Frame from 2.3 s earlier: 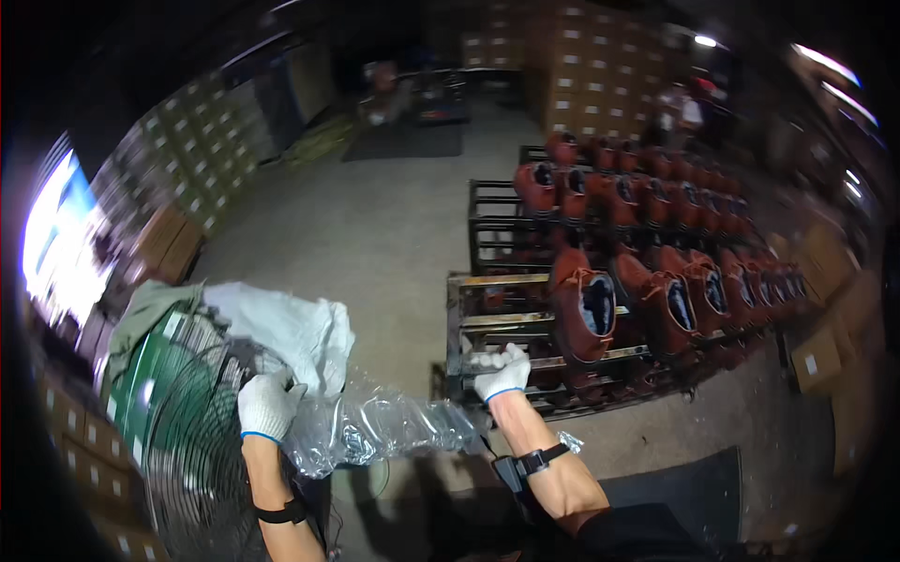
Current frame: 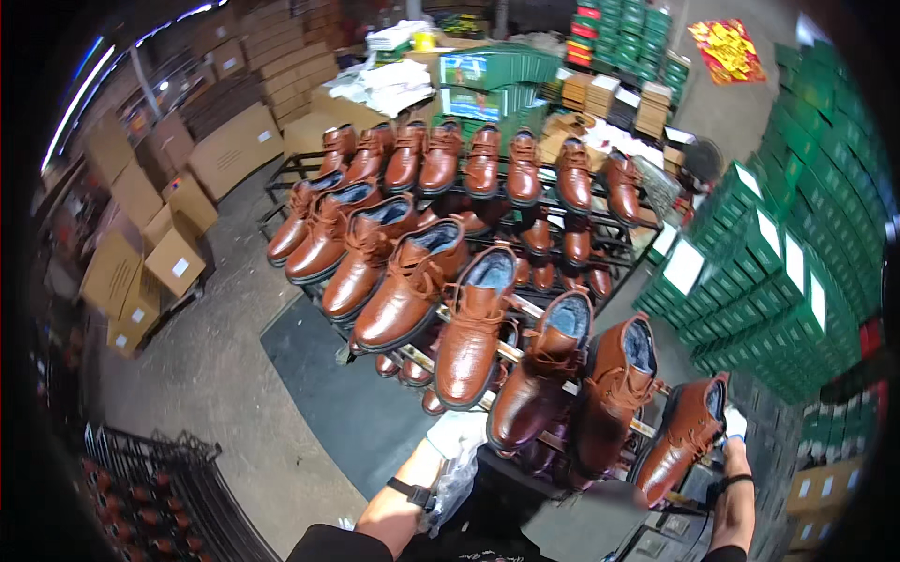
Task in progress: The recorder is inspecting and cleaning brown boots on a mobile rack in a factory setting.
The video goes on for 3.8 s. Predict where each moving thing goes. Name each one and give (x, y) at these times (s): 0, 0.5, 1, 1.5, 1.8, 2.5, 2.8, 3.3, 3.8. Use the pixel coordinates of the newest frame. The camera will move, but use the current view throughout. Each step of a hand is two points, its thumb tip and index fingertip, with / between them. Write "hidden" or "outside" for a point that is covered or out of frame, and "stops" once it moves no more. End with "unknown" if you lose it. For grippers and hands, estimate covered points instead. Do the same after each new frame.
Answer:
long strip of clear plastic air cushions: (453, 489) (439, 477) (347, 517) outside hidden hidden hidden hidden outside
black wheeled rack of brown boots: (485, 309) (451, 317) (282, 375) stops
left hand: (457, 479)/(458, 483) (493, 430)/(496, 432) (296, 468)/(283, 459) outside unknown
right hand: (711, 412)/(707, 416) (696, 389)/(694, 389) unknown

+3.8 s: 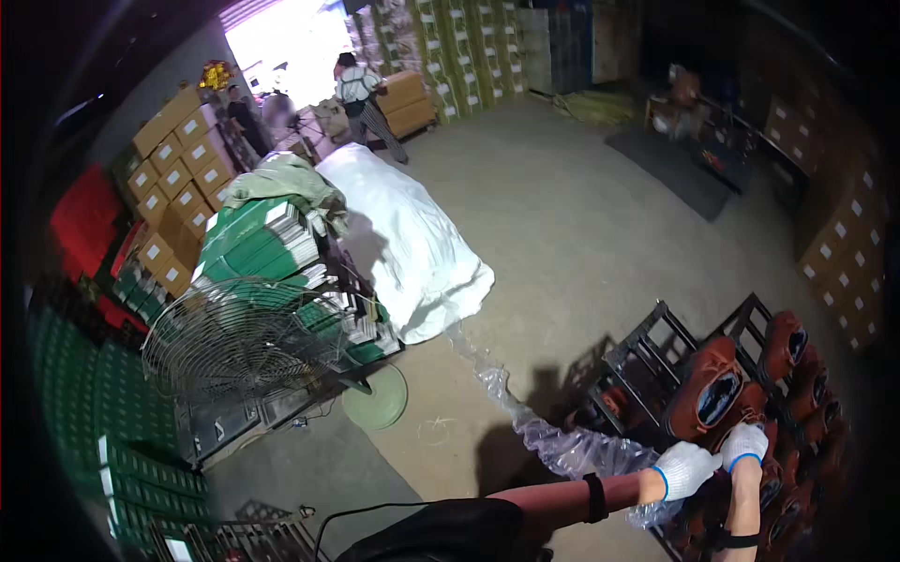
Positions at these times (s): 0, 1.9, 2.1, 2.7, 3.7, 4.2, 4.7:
long strip of clear plastic air cushions: (562, 443) outside (615, 540) (596, 499) (687, 550) (674, 541) outside
clear plastic air cushion: hidden outside (774, 526) hidden hidden hidden hidden
left hand: (707, 474)/(708, 466) (726, 546)/(729, 541) (737, 561)/(763, 534) (751, 539)/(760, 526) outside outside/(757, 561) unknown

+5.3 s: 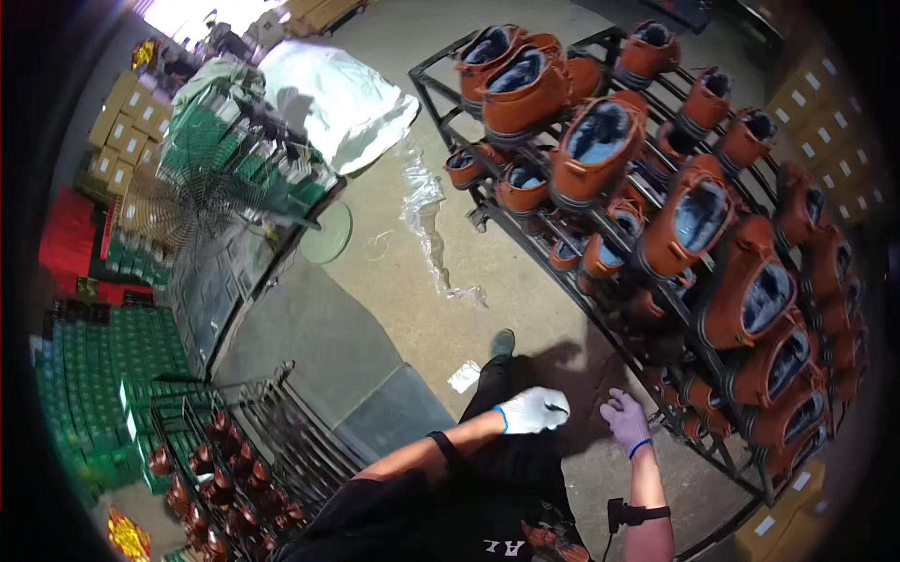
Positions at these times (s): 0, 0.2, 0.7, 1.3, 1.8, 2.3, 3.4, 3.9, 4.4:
long strip of clear plastic air cushions: (425, 225) (425, 225) (427, 229) (418, 230) (416, 260) (411, 337) (549, 330) (600, 434) (650, 437)
clear plastic air cushion: hidden hidden hidden hidden hidden hidden hidden (737, 469) (789, 444)
left hand: (563, 420)/(564, 421) (485, 368)/(482, 364) (482, 366)/(474, 361) (437, 308)/(421, 314) (491, 338)/(495, 340) (541, 459)/(550, 423) (741, 393)/(748, 381) (756, 466)/(768, 435) (749, 446)/(752, 428)
right hand: (603, 407)/(610, 392) (565, 376)/(575, 366) (449, 279)/(450, 278) (538, 330)/(534, 330) (498, 336)/(500, 329) (590, 439)/(587, 427) (781, 354)/(784, 342) (761, 476)/(784, 455) (812, 458)/(812, 444)

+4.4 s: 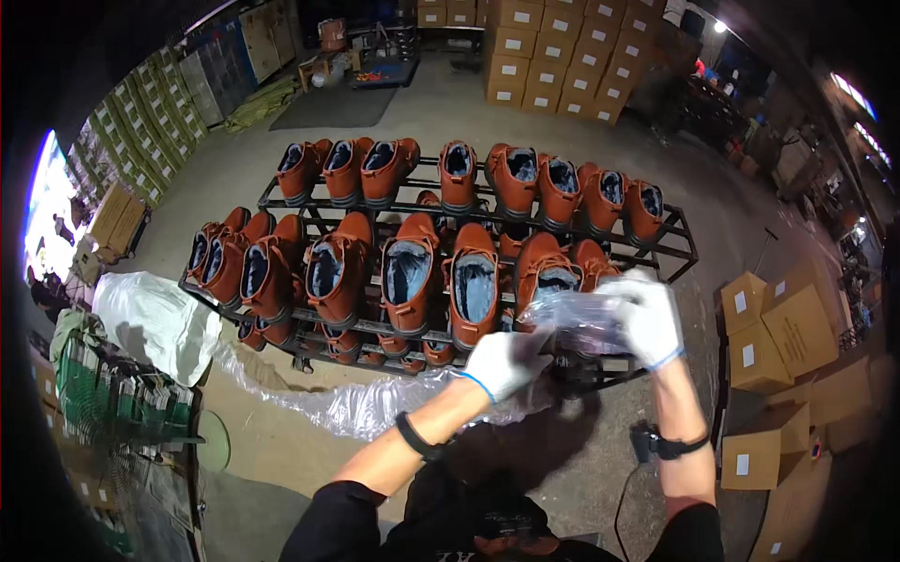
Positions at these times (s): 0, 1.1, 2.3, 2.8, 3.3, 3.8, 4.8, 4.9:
long strip of clear plastic air cushions: (359, 407) (499, 398) (422, 444) (422, 399) (414, 405) (405, 416) (376, 398) (397, 398)
clear plastic air cushion: hidden hidden (597, 450) (547, 378) hidden hidden hidden hidden
left hand: (544, 355)/(537, 342) (538, 333)/(534, 339) (557, 427)/(549, 422) (546, 405)/(542, 398) (539, 382)/(535, 368) (469, 378)/(466, 374) (497, 377)/(498, 362) (511, 394)/(512, 374)
right hand: (618, 304)/(608, 296) (708, 352)/(699, 347) (622, 438)/(616, 432) (556, 368)/(558, 370) (547, 371)/(545, 356) (626, 396)/(625, 389) (492, 393)/(496, 361) (518, 391)/(520, 365)

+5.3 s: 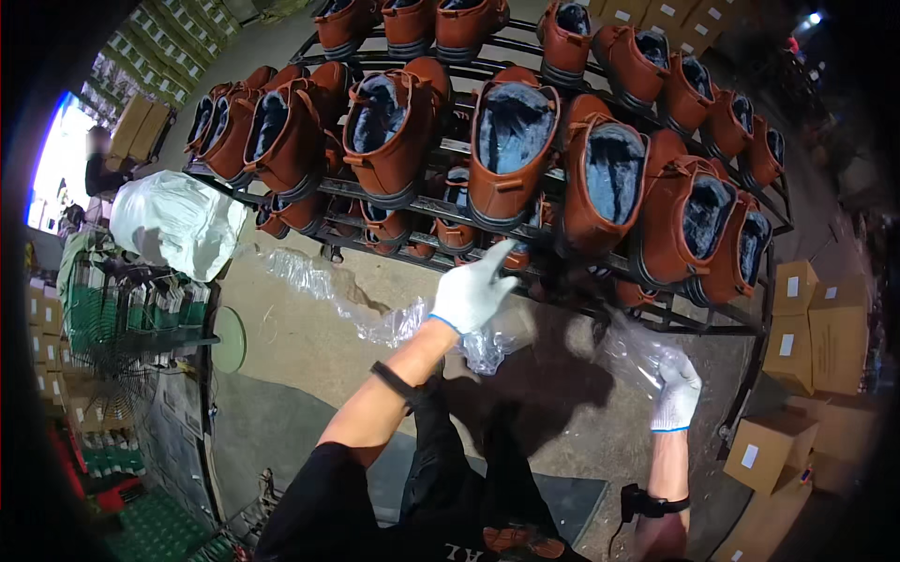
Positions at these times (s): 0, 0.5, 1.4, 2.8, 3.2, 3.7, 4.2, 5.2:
long strip of clear plastic air cushions: (380, 320) (364, 306) (335, 298) (281, 292) (295, 276) (283, 267) (227, 270) (255, 250)
clear plastic air cushion: (636, 351) (515, 272) hidden hidden hidden hidden hidden hidden
left hand: (508, 268)/(500, 266) (501, 311)/(502, 304) (436, 254)/(434, 250) (369, 249)/(370, 246) (397, 277)/(402, 271) (379, 257)/(387, 232) (284, 230)/(282, 234) (322, 256)/(324, 251)
right hand: (663, 353)/(664, 342) (524, 271)/(525, 269) (581, 336)/(578, 323) (514, 304)/(512, 295) (420, 220)/(426, 224) (359, 262)/(359, 230) (393, 271)/(394, 259) (331, 217)/(343, 214)

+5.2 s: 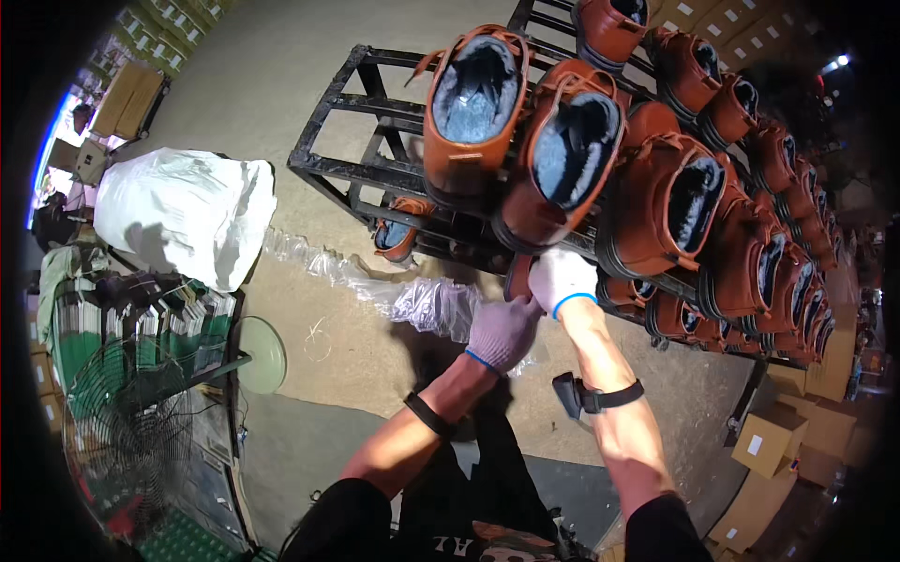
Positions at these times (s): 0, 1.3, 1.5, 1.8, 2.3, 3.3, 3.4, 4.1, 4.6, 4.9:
long strip of clear plastic air cushions: (401, 298) (293, 296) (303, 300) (317, 287) (350, 298) (340, 294) (340, 293) (395, 312) (370, 294) (373, 287)
clear plastic air cushion: hidden hidden hidden hidden hidden hidden hidden (583, 351) (493, 273) hidden
brown fur-lined boot: (401, 229) (372, 246) (388, 255) (398, 218) stops
left hand: (534, 318)/(532, 310) (384, 295)/(383, 288) (410, 298)/(406, 289) (398, 263)/(394, 258) (432, 316)/(429, 311) (453, 280)/(452, 280) (456, 274)/(454, 273) (491, 269)/(490, 265) (490, 310)/(488, 304) (498, 283)/(498, 278)
right hand: (546, 271)/(549, 265) (381, 246)/(374, 237) (395, 256)/(392, 243) (399, 270)/(397, 240) (493, 335)/(487, 331) (466, 261)/(460, 245) (463, 270)/(460, 248) (602, 357)/(606, 347) (499, 274)/(501, 272) (513, 281)/(515, 264)

